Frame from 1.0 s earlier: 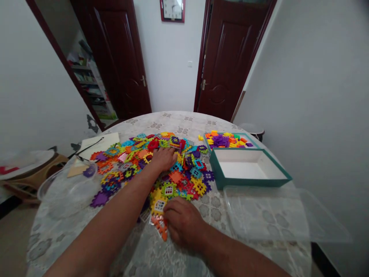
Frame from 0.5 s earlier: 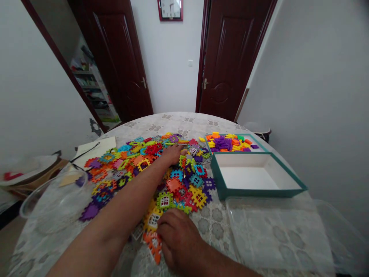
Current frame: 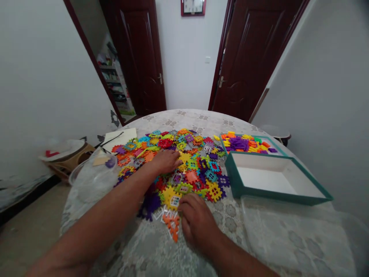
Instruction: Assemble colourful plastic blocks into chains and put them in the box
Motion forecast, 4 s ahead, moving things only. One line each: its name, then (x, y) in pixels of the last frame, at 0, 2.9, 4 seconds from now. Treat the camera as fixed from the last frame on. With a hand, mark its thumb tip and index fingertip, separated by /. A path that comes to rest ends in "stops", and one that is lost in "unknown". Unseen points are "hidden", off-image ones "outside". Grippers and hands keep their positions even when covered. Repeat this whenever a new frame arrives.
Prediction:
teal box lid with white inside: (251, 145) (259, 136) (207, 113)
left hand: (181, 162)/(180, 158) (178, 178)/(178, 173) (166, 169)/(155, 156)
right hand: (184, 218)/(176, 215) (298, 144)/(298, 139) (246, 109)/(239, 109)

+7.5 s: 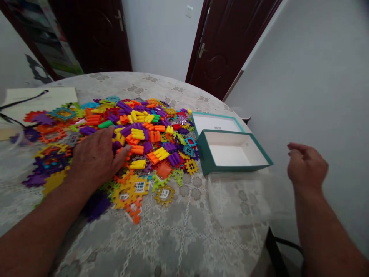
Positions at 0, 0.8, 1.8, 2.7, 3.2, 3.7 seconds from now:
clear round plastic bowl: (9, 150) (9, 150) (9, 150) (9, 150) outside hidden
left hand: (129, 147)/(113, 128) (120, 142)/(101, 124) (120, 142)/(103, 122) (65, 135)/(60, 117) outside unknown
right hand: (293, 153)/(288, 145) (249, 220)/(242, 220) (234, 212)/(227, 203) (244, 221)/(236, 210) (246, 221)/(237, 212) outside

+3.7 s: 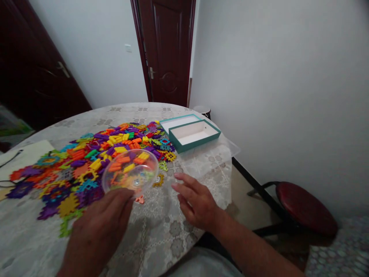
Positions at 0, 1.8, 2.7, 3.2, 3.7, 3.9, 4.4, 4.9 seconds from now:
heap of colourful plastic blocks: (101, 158) (101, 158) (101, 158) (101, 158) (101, 158) (101, 158) (101, 158) (110, 156)
right hand: (184, 197)/(173, 185) (229, 154)/(227, 151) (165, 189)/(160, 180) (231, 171)/(234, 166) (226, 168)/(227, 164) (224, 180)/(225, 178) (149, 189)/(150, 170) (136, 167)/(135, 156)

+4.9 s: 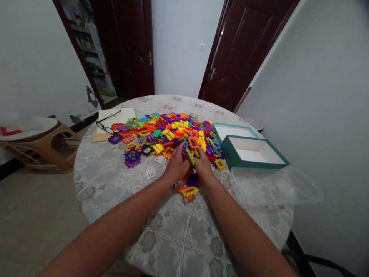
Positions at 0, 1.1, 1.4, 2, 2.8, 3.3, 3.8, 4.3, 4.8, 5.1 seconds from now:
yellow square frame block: (188, 191) (188, 191) (188, 191) (188, 191) (191, 170) (195, 168) (198, 171) (201, 173) stops
left hand: (189, 158)/(187, 142) (183, 154)/(184, 143) (192, 209)/(189, 175) (174, 170)/(173, 155) (178, 178)/(178, 163) stops
right hand: (192, 158)/(192, 147) (197, 158)/(195, 143) (200, 157)/(193, 151) (203, 189)/(207, 177) (189, 174)/(185, 163) (187, 176)/(184, 163) (190, 173)/(185, 162) (188, 174)/(185, 163) (186, 173)/(184, 165) (186, 172)/(185, 165)

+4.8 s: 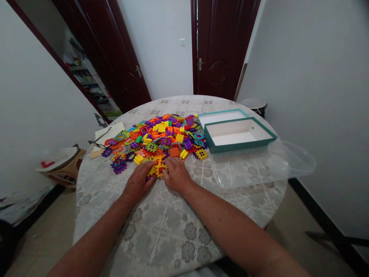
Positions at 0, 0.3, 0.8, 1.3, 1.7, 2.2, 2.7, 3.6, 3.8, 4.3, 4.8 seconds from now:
yellow square frame block: (161, 168) (160, 168) (151, 163) (139, 167) (135, 176) (124, 184) (152, 166) (140, 179) (137, 182) (126, 187) (137, 178)
yellow square toothed block: (153, 170) (154, 169) (155, 161) (148, 167) (148, 167) (148, 167) hidden hidden hidden hidden hidden
solid yellow square block: hidden hidden hidden (148, 168) (151, 168) (141, 176) (127, 192) stops
left hand: (155, 175)/(156, 163) (156, 175)/(156, 163) (158, 169)/(157, 158) (146, 170)/(148, 161) (152, 177)/(150, 164) (142, 171)/(147, 164) (144, 173)/(146, 165) (148, 176)/(149, 167) (156, 180)/(157, 169) (156, 177)/(157, 174) (143, 174)/(149, 167)
right hand: (164, 171)/(162, 164) (164, 169)/(162, 164) (174, 158)/(173, 156) (173, 162)/(173, 158) (174, 168)/(169, 159) (166, 177)/(162, 172) (180, 159)/(180, 152) unknown

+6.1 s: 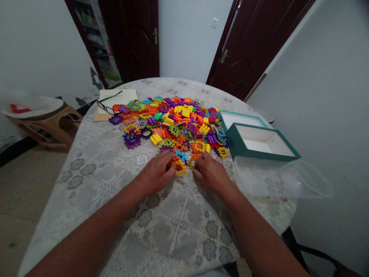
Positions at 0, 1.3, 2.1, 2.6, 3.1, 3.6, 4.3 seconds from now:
yellow square frame block: (193, 163) (183, 171) (188, 167) (188, 170) (183, 177) stops
yellow square toothed block: (179, 167) (181, 169) (187, 166) (188, 168) (182, 175) stops
solid yellow square block: (153, 173) (153, 173) (153, 173) (153, 173) (150, 173) (176, 174) (179, 173)
left hand: (174, 166)/(179, 164) (178, 167)/(186, 159) (183, 166)/(190, 160) (155, 157)/(160, 148) (150, 181)/(151, 170) (173, 175)/(178, 174) (176, 179)/(181, 175)
right hand: (195, 170)/(196, 169) (188, 167)/(182, 166) (191, 172)/(185, 166) (191, 171)/(188, 167) (185, 179)/(181, 175) stops

